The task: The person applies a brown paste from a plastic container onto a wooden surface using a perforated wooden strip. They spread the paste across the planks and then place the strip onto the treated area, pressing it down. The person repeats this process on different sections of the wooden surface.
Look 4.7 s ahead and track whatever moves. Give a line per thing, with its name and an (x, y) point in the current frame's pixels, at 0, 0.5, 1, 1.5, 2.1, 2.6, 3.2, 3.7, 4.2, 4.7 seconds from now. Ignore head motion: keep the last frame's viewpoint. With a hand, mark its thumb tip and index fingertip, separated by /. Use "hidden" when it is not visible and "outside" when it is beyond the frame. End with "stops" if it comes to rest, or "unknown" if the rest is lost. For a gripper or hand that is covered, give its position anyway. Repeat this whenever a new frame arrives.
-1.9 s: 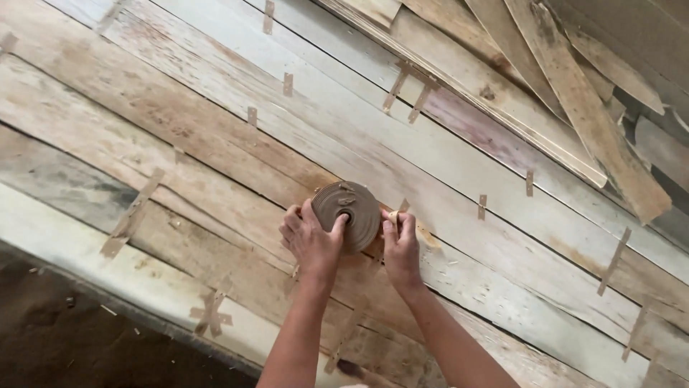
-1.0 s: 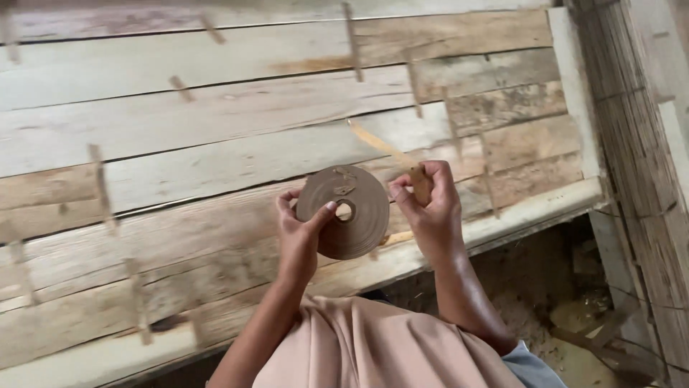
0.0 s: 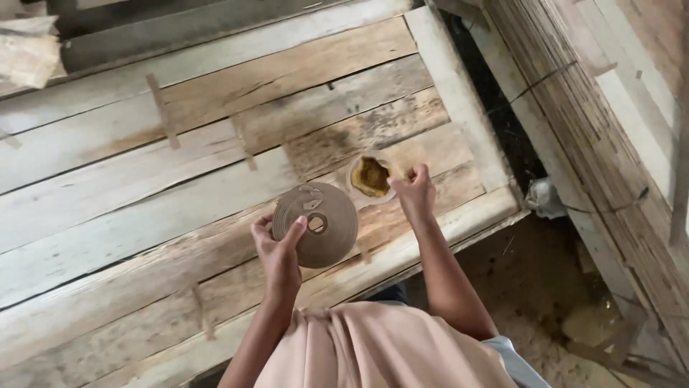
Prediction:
brown paper tape roll: (315, 224) (343, 177) (356, 137) stops
perforated brown tape strip: (394, 176) (476, 128) (496, 126) (467, 106) (664, 46) (643, 52) (530, 18) (470, 31) (427, 60) (423, 57)
clear plastic container with yellow-brown contents: (370, 177) (393, 187) stops
left hand: (303, 215)/(272, 213) (332, 174)/(315, 189) (350, 138)/(334, 136) (465, 81)/(461, 82) (674, 84)/(668, 74) (610, 73)/(581, 53) (515, 119)/(511, 118) (494, 104)/(489, 103) (455, 103)/(452, 109) (448, 103)/(448, 114)
right hand: (396, 181)/(408, 174) (486, 98)/(490, 89) (509, 102)/(512, 91) (488, 137)/(484, 122) outside/(620, 30) outside outside outside (398, 8)/(401, 4) (398, 9)/(403, 2)

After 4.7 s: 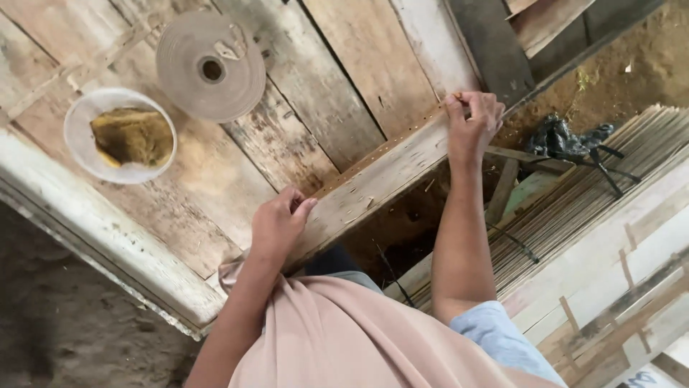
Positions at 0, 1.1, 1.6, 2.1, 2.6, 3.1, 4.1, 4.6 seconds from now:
perforated brown tape strip: (379, 152) (377, 153) (389, 148) (388, 146) (380, 148) (367, 162) (321, 194) (318, 200)
left hand: (315, 201)/(304, 206) (313, 200)/(301, 207) (314, 201)/(302, 210) (314, 200)/(304, 209) (315, 200)/(306, 202) (317, 198)/(306, 199) (278, 246)/(275, 244) (274, 309)/(279, 313)
right hand: (446, 98)/(457, 104) (446, 97)/(460, 101) (483, 79)/(493, 73) (421, 42)/(452, 0) (394, 70)/(413, 29) (355, 99)/(370, 55) (298, 132)/(302, 94) (303, 132)/(303, 98)

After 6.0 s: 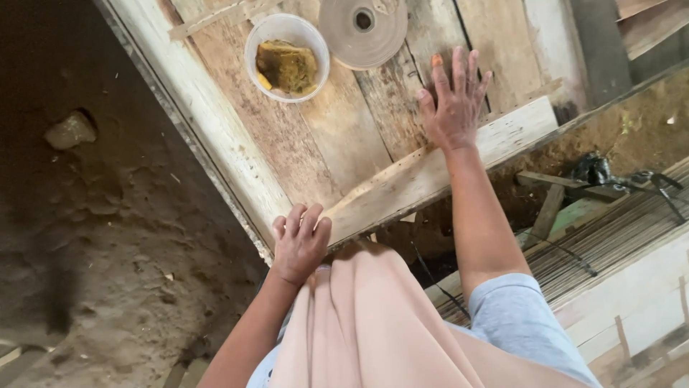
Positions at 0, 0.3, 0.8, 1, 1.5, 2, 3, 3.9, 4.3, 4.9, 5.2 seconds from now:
perforated brown tape strip: (420, 154) (419, 157) (414, 160) (417, 159) (418, 157) (415, 158) (402, 183) (420, 173) (425, 168) (431, 162) (431, 162)
left hand: (315, 224)/(321, 230) (314, 218)/(306, 220) (309, 218)/(313, 228) (301, 214)/(302, 223) (311, 216)/(310, 217) (311, 219)/(309, 208) (305, 210)/(303, 207) (305, 211)/(299, 204) (296, 218)/(291, 204) (284, 205)/(286, 195) (404, 190)/(411, 158)
right hand: (422, 90)/(437, 55) (422, 89)/(438, 54) (422, 87)/(439, 54) (421, 88)/(439, 54) (420, 88)/(437, 55) (422, 90)/(440, 55) (396, 108)/(411, 70) (301, 150)/(306, 117) (289, 156)/(295, 125) (290, 173)/(285, 149) (452, 144)/(461, 127)

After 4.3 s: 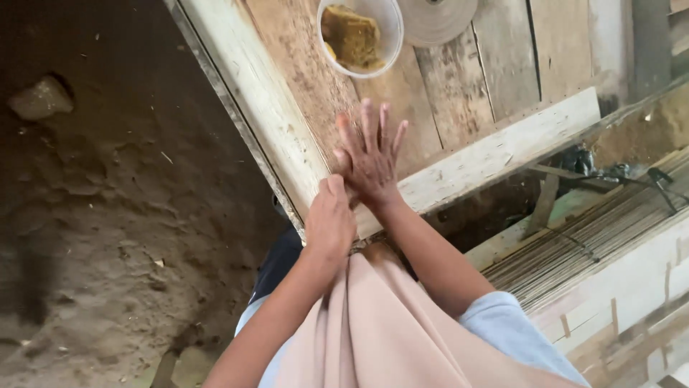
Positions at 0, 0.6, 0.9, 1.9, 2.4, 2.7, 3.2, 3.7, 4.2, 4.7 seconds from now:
perforated brown tape strip: (444, 155) (475, 139) stops
left hand: (340, 208)/(336, 193) (345, 196)/(353, 186) (454, 180)/(465, 147) (576, 106)/(589, 72) (496, 125)/(505, 89) (487, 122)/(490, 87) (436, 134)/(445, 97) (347, 183)/(352, 148) (295, 194)/(289, 163) (310, 139)/(319, 99)
right hand: (337, 142)/(349, 109) (347, 162)/(346, 135) (511, 134)/(524, 117) (622, 7)/outside (583, 31)/outside (532, 49)/(560, 11) (464, 89)/(478, 50) (397, 130)/(415, 86) (307, 172)/(310, 133) (358, 139)/(358, 111)

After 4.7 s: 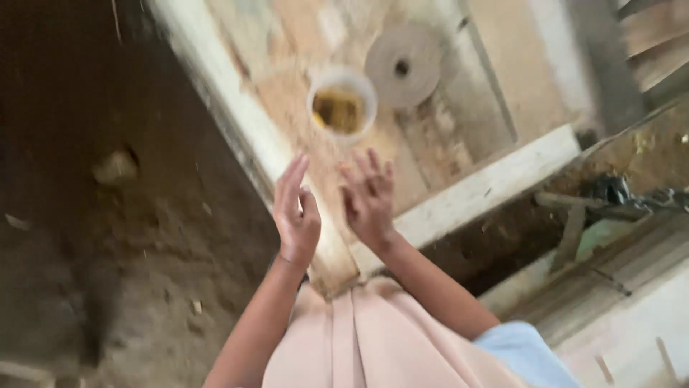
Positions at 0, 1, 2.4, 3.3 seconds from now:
brown paper tape roll: (403, 67) (439, 85) (431, 171) (269, 73)
left hand: (303, 187)/(306, 158) (352, 64)/(367, 31) (395, 127)/(422, 146) (275, 34)/(266, 58)
right hand: (345, 185)/(343, 164) (443, 86)/(497, 82) (411, 236)/(475, 240) (516, 194)/(527, 170)

